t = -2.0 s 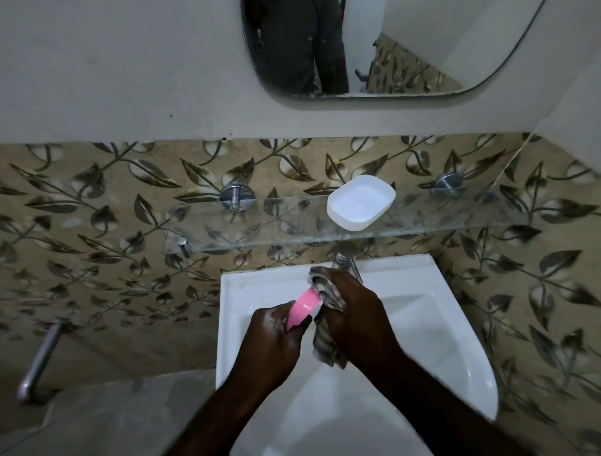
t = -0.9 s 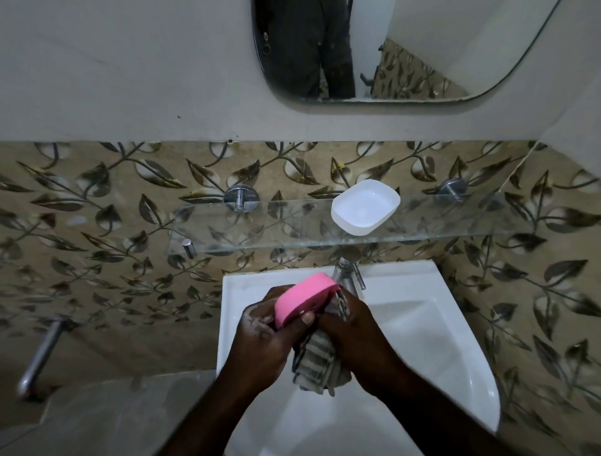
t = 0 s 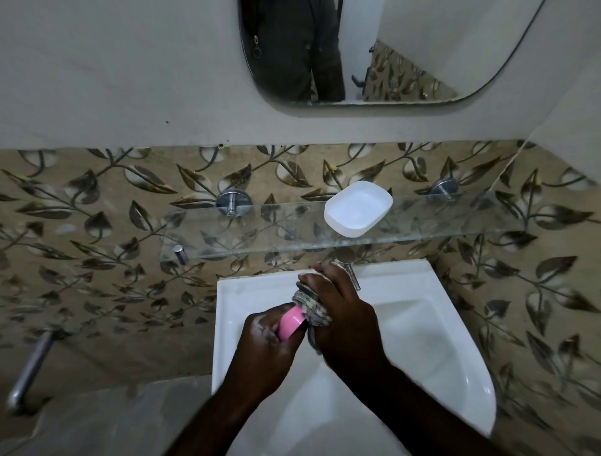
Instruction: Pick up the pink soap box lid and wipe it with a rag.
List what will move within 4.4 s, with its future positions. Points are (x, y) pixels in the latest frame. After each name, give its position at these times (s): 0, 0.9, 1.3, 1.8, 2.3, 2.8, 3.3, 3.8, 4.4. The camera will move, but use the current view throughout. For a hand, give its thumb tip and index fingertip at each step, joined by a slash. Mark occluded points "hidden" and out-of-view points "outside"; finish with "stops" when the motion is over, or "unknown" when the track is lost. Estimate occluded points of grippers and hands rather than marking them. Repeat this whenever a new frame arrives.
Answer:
pink slotted soap box half: (294, 320) (326, 288) (299, 312) (301, 329) (301, 321) (290, 305) (278, 310) (274, 303) (272, 317)
checkered rag: (312, 309) (291, 343) (336, 326) (319, 327) (315, 342) (310, 353) (347, 328) (286, 365) (289, 344)
left hand: (308, 317)/(305, 328) (294, 327)/(305, 333) (307, 324)/(307, 310) (317, 326)/(321, 336) (303, 325)/(308, 337) (292, 317)/(290, 297) (269, 303)/(271, 277) (266, 287)/(264, 274) (257, 297)/(253, 278)
right hand: (306, 306)/(299, 280) (289, 354)/(264, 309) (323, 305)/(319, 272) (313, 327)/(293, 293) (321, 316)/(308, 284) (301, 313)/(297, 292) (348, 315)/(339, 297) (296, 368)/(277, 351) (294, 350)/(282, 334)

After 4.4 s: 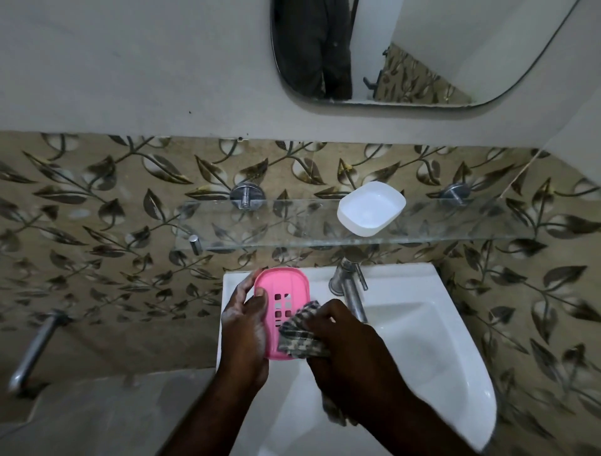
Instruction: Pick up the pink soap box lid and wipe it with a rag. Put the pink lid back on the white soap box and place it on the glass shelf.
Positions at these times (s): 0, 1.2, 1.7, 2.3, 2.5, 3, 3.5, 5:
pink slotted soap box half: (283, 310) (275, 310) (262, 234) (267, 224) (275, 222) (278, 230) (275, 205) (292, 243)
white soap box half with floral print: (371, 209) (371, 209) (371, 209) (369, 188) (352, 186) (308, 225) (302, 236) (298, 202)
checkered rag: (302, 337) (328, 314) (306, 218) (364, 219) stops
left hand: (268, 291)/(265, 271) (265, 316)/(302, 298) (241, 205)/(274, 204) (241, 203)/(272, 199) (253, 204)/(277, 201) (277, 201)/(307, 195) (286, 208)/(301, 202) (248, 210)/(243, 194)
right hand: (306, 343)/(293, 327) (328, 291)/(321, 281) (312, 186)/(325, 158) (346, 212)/(344, 210) (335, 188)/(340, 178) (319, 142)/(310, 171) (300, 160)/(300, 188) (275, 208)/(299, 179)

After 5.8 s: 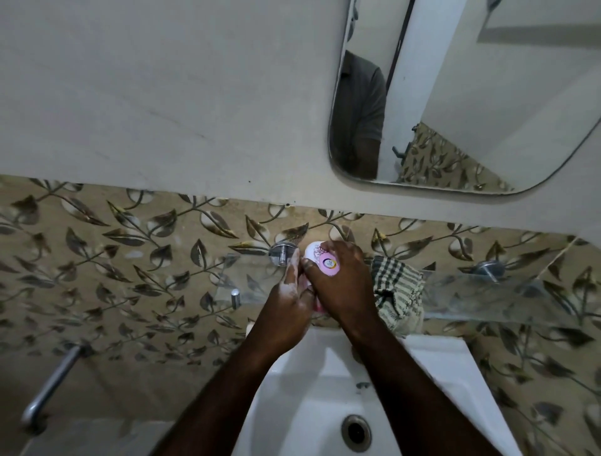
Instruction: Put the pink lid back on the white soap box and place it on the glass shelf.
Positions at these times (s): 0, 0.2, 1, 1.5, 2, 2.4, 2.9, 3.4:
checkered rag: (397, 293) (397, 293) (395, 291) (448, 326) (466, 440) (470, 398) (445, 356) (460, 360)
left hand: (309, 283)/(295, 246) (313, 277)/(292, 244) (379, 336)/(386, 323) (415, 353)/(390, 320) (479, 427)/(460, 430) (450, 391)/(447, 375) (444, 380)/(410, 352) (453, 398)/(428, 370)
right hand: (303, 259)/(322, 245) (303, 258)/(324, 239) (382, 336)/(379, 299) (467, 318)/(461, 301) (473, 406)/(465, 398) (489, 390)/(488, 379) (434, 359)/(460, 350) (441, 375)/(462, 370)

